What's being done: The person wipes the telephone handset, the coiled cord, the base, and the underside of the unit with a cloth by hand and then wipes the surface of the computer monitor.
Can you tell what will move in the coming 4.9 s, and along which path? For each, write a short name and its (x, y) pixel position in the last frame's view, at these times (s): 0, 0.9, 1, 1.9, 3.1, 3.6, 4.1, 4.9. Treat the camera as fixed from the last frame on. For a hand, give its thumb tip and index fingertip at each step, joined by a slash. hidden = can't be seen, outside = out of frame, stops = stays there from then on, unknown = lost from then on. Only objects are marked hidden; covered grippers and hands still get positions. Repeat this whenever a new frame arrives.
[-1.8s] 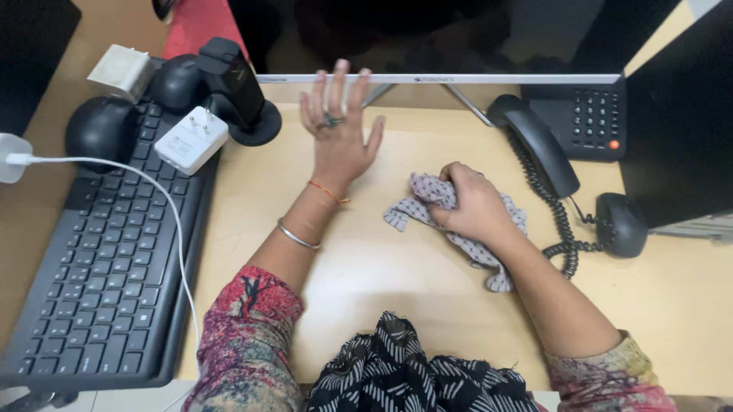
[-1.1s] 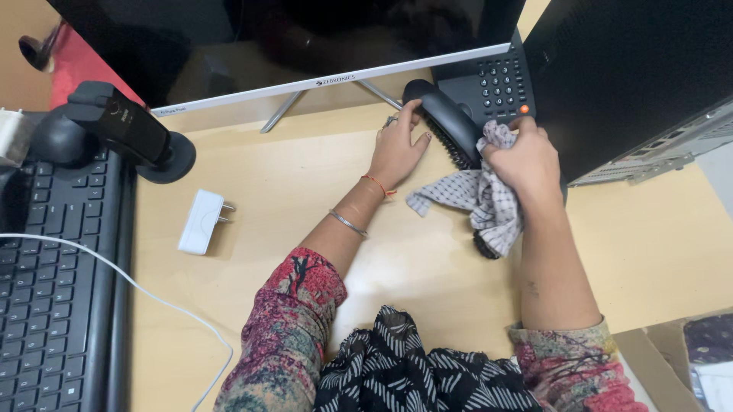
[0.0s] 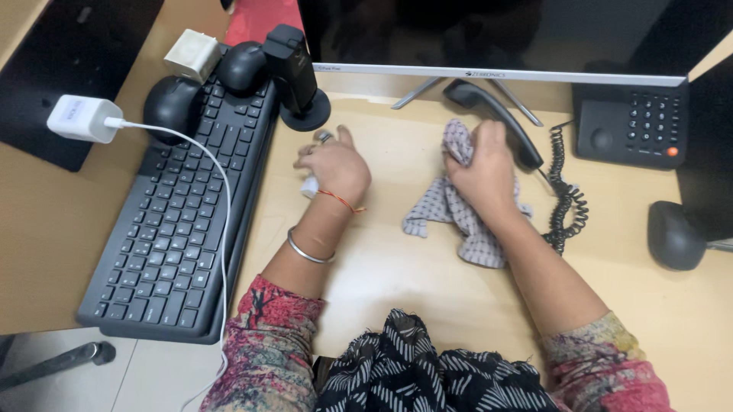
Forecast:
grey checked cloth: (460, 206) (366, 216) (368, 218) (489, 221) (478, 147) (471, 144) (500, 177) (482, 192)
black telephone handset: (498, 118) (499, 117) (499, 117) (473, 122) (465, 149) (472, 143) (495, 152) (489, 141)
white plug adapter: (312, 183) (307, 132) (309, 133) (300, 155) stops
left hand: (358, 162)/(337, 127) (321, 128)/(300, 132) (319, 135)/(293, 130) (485, 126)/(471, 117) (430, 123)/(465, 121) (440, 122)/(455, 120) (479, 145)/(482, 160) (475, 137)/(452, 117)
right hand: (448, 152)/(481, 134) (330, 185)/(326, 158) (328, 193)/(324, 160) (482, 174)/(496, 148) (436, 107)/(430, 99) (445, 102)/(438, 91) (491, 120)/(488, 115) (489, 118)/(472, 125)

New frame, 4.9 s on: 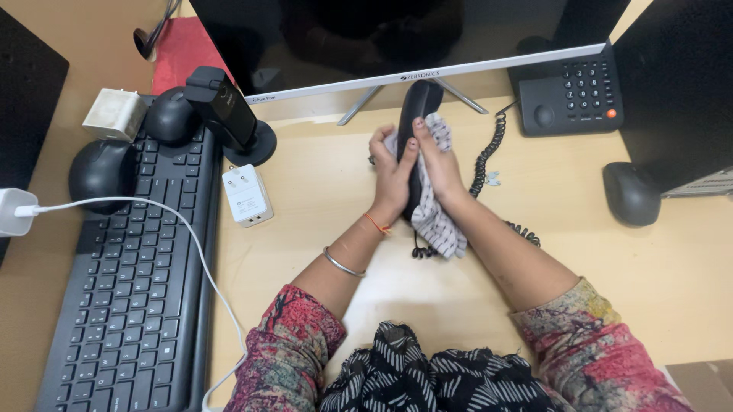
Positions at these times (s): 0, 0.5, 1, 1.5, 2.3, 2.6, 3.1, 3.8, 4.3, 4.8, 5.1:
grey checked cloth: (433, 195) (446, 200) (513, 165) (524, 160) (441, 185) (464, 178) (460, 187) (470, 182) (456, 183) (444, 190) (463, 183)
black telephone handset: (415, 149) (381, 149) (351, 148) (294, 154) (326, 120) (290, 129) stops
black coiled telephone cord: (479, 177) (479, 177) (425, 206) (428, 175) (438, 138) (435, 140) (436, 137) (406, 168) (413, 149) (414, 148) (395, 160)
left hand: (414, 144)/(391, 128) (381, 127)/(387, 134) (369, 151)/(341, 132) (310, 162)/(304, 122) (378, 184)/(377, 180) (368, 172)/(371, 174) (368, 177)/(375, 153) (358, 163)/(347, 175) (376, 174)/(378, 161) (396, 186)/(389, 171) (360, 156)/(362, 160)
right hand: (421, 124)/(410, 132) (407, 184)/(418, 177) (483, 169)/(471, 121) (492, 132)/(490, 115) (404, 202)/(389, 161) (423, 167)/(426, 142) (409, 181)/(410, 166) (435, 180)/(429, 152) (417, 185)/(419, 163) (403, 186)/(409, 158) (428, 186)/(421, 148)

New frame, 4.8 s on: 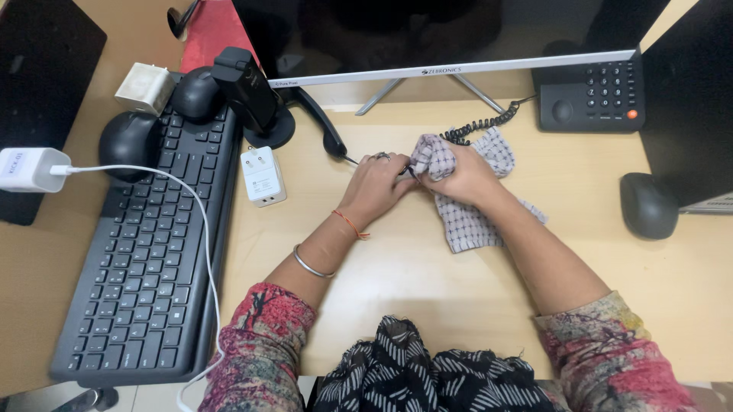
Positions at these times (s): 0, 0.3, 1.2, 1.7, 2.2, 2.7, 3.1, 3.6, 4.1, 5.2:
grey checked cloth: (464, 189) (483, 183) (480, 181) (471, 186) (453, 199) (463, 176) (462, 176) (462, 178) (465, 172) (459, 194)
black coiled telephone cord: (441, 143) (421, 153) (413, 147) (410, 142) (407, 153) (399, 154) (403, 154) (412, 166) (416, 167) (404, 147)
left hand: (414, 181)/(408, 165) (380, 148)/(381, 152) (397, 165)/(388, 150) (383, 150)/(387, 147) (392, 156)/(389, 141) (379, 146)/(382, 141) (387, 150)/(395, 142) (404, 168)/(392, 154) (406, 170)/(380, 165) (377, 146)/(364, 150)
right hand: (422, 182)/(429, 153) (447, 184)/(442, 144) (427, 167)/(439, 137) (420, 178)/(427, 147) (398, 215)/(390, 175) (425, 160)/(429, 141) (428, 157)/(434, 138) (424, 161)/(430, 139) (437, 151)/(449, 121) (406, 203)/(397, 187)

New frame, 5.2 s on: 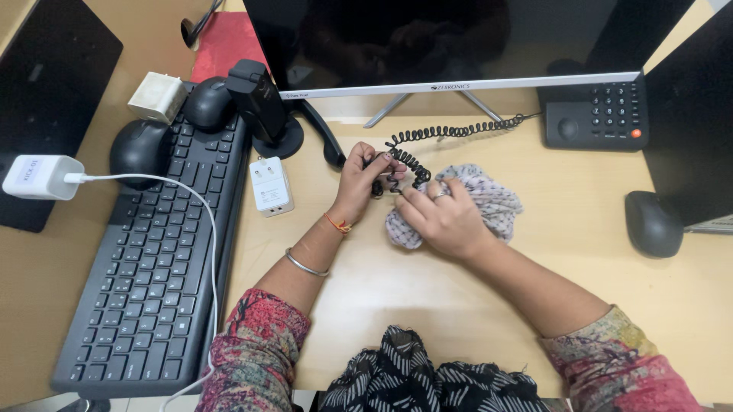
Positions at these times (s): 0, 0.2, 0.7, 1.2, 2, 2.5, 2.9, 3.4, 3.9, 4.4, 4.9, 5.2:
grey checked cloth: (464, 204) (453, 212) (479, 186) (478, 186) (459, 207) (477, 191) (475, 186) (471, 177) (466, 177) (466, 178) (504, 188) (566, 196)
black coiled telephone cord: (410, 158) (404, 152) (415, 178) (422, 179) (425, 150) (428, 179) (419, 189) (421, 174) (412, 184) (415, 184) (419, 181) (422, 177)
left hand: (384, 156)/(372, 160) (395, 166)/(380, 160) (406, 174)/(404, 166) (412, 178)/(414, 171) (391, 154)/(393, 157) (415, 175)/(403, 173) (421, 194)/(401, 175) (417, 181)/(402, 169) (422, 188)/(397, 164) (422, 190)/(400, 163) (421, 186)/(395, 161) (420, 179)/(394, 159)
right hand: (412, 212)/(404, 196) (407, 226)/(401, 193) (447, 166)/(455, 147) (446, 169)/(448, 144) (424, 202)/(422, 184) (447, 185)/(439, 160) (443, 179)/(443, 168) (444, 156)/(444, 147) (441, 157)/(443, 149) (444, 155)/(446, 145) (477, 159)/(491, 110) (483, 150)/(510, 130)

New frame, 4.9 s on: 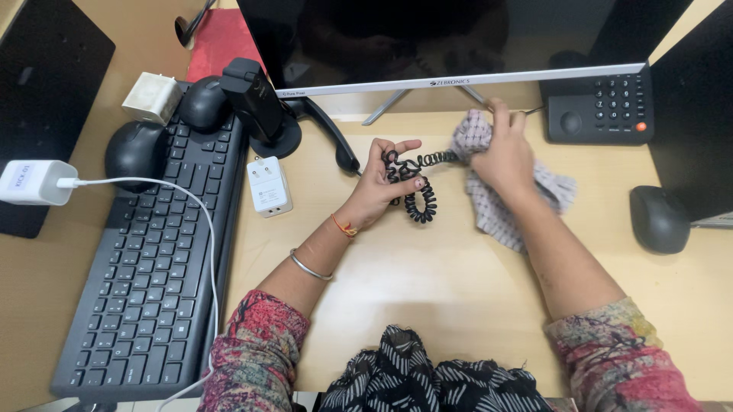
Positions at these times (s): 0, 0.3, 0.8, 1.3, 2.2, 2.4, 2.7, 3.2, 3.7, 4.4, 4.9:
grey checked cloth: (504, 183) (567, 190) (559, 182) (559, 182) (559, 182) (559, 182) (559, 182) (508, 169) (450, 183) (456, 176) (453, 173)
black coiled telephone cord: (418, 177) (421, 173) (420, 159) (427, 168) (420, 151) (424, 137) (428, 133) (433, 148) (438, 149) (406, 163) (416, 167)
left hand: (419, 182)/(393, 157) (419, 175)/(392, 155) (404, 176)/(398, 156) (410, 169)/(401, 163) (391, 149)/(377, 156) (376, 143)/(361, 143) (367, 158)/(370, 144) (390, 163)/(389, 156) (384, 150)/(384, 151) (389, 168)/(394, 132) (436, 166)/(427, 142)
right hand: (476, 153)/(490, 103) (482, 145)/(509, 123) (416, 175)/(428, 148) (423, 184)/(429, 161) (441, 175)/(436, 172) (461, 160)/(451, 149) (471, 153)/(469, 145) (493, 159)/(509, 116) (435, 183)/(439, 146) (438, 180)/(448, 155) (436, 173)/(434, 150)

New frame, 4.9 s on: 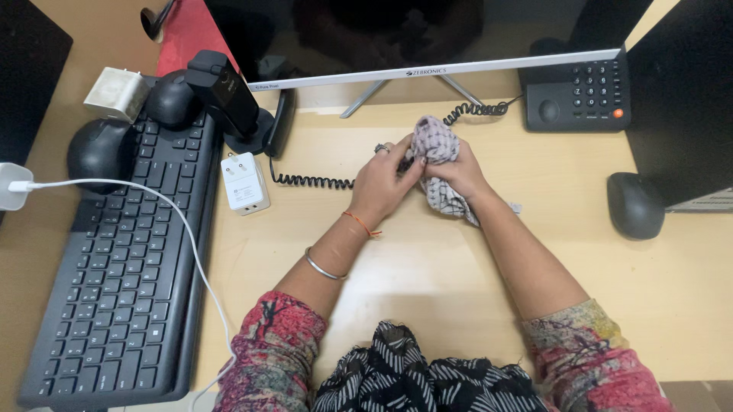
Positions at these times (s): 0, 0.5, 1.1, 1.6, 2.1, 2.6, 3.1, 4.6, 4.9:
grey checked cloth: (441, 169) (445, 190) (435, 205) (479, 167) (447, 183) (448, 186) (569, 128) (528, 265) (501, 259)
black coiled telephone cord: (403, 164) (392, 138) (400, 169) (401, 139) (387, 141) (366, 155) (373, 155) (347, 185) (329, 186)
black telephone base with keypad: (575, 96) (575, 96) (575, 96) (575, 96) (575, 96) (557, 107) (548, 107) (519, 170) (460, 175)
left hand: (423, 163)/(414, 138) (355, 135)/(345, 140) (405, 171)/(422, 165) (353, 134)/(341, 140) (355, 145)/(346, 111) (405, 187)/(422, 148) (407, 167)/(411, 162) (447, 179)/(444, 137) (418, 170)/(406, 156)
right hand: (423, 170)/(421, 146) (434, 203)/(416, 157) (427, 206)/(412, 171) (465, 172)/(468, 133) (437, 188)/(436, 157) (434, 195)/(426, 159) (560, 114)/(593, 98) (512, 244)/(537, 212) (479, 239)/(496, 207)

